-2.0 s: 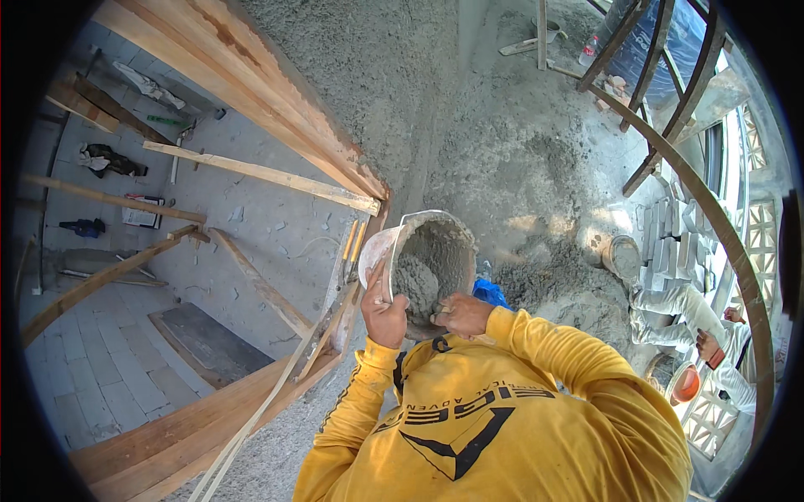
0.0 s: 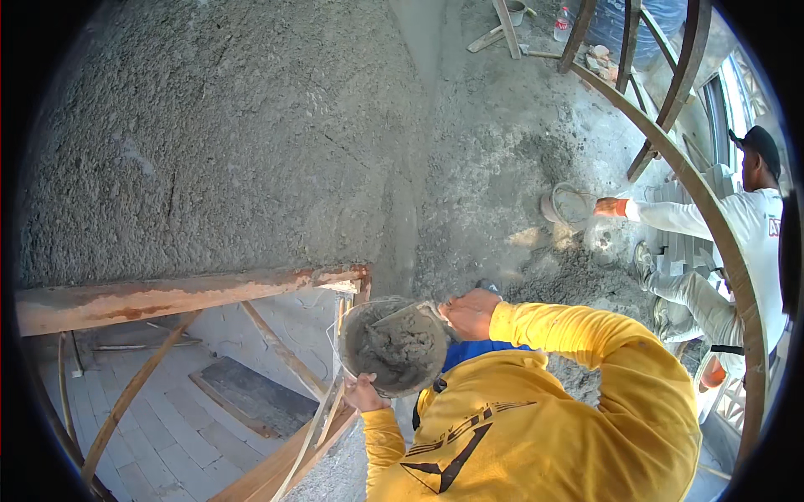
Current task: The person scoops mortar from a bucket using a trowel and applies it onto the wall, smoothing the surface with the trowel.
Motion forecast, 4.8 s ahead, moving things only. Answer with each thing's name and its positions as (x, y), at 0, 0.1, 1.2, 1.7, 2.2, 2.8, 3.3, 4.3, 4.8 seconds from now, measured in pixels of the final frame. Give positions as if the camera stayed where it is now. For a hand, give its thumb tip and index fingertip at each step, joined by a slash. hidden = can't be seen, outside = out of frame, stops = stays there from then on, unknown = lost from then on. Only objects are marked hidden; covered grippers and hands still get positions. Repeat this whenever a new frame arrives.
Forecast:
white plastic mortar bucket: (392, 345) (402, 334) (392, 342) (398, 322) (377, 357) (389, 340) (390, 347) (387, 331) (371, 336)
wooden-handled trowel: (410, 312) (418, 300) (409, 329) (449, 300) (587, 197) (400, 310) (425, 321) (405, 320) (533, 288)
left hand: (369, 380)/(362, 371) (379, 362)/(370, 347) (364, 366)/(346, 335) (369, 348)/(357, 322) (349, 385)/(338, 372) (366, 365)/(354, 342) (374, 367)/(365, 338) (358, 354)/(340, 324) (344, 359)/(334, 333)
right hand: (443, 322)/(437, 310) (457, 327)/(453, 316) (436, 375)/(452, 365) (480, 348)/(474, 345) (515, 219)/(537, 213) (441, 338)/(439, 324) (453, 347)/(463, 345) (435, 364)/(436, 358) (529, 334)/(525, 326)

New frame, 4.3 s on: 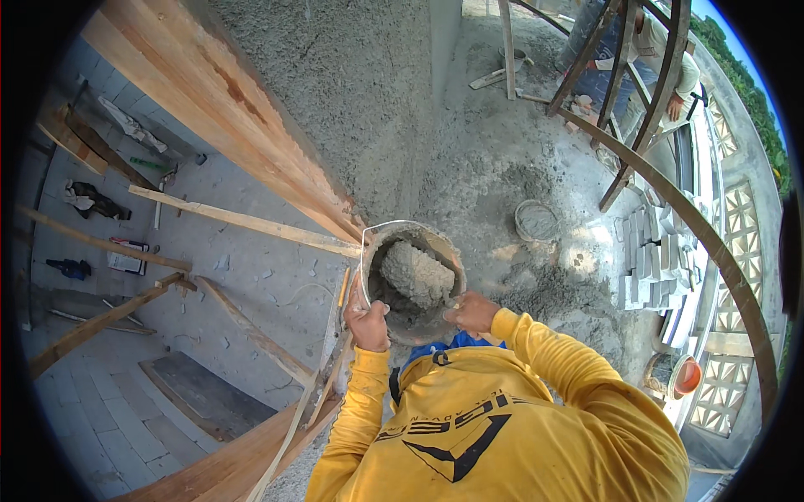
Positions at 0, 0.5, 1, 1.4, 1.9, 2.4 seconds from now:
white plastic mortar bucket: (412, 281) (383, 299) (365, 328) (400, 292) (439, 225) (441, 219)
wooden-handled trowel: (423, 279) (545, 242) (487, 161) (436, 229) (447, 229) (433, 260)
left hand: (377, 306)/(362, 273) (354, 320)/(343, 292) (337, 358)/(327, 347) (377, 322)/(371, 319) (413, 243)/(404, 216) (419, 250)/(414, 215)
right hand: (454, 323)/(451, 321) (546, 282)/(540, 277) (472, 192)/(478, 192) (470, 253)/(461, 243) (485, 258)/(484, 249) (445, 280)/(457, 289)

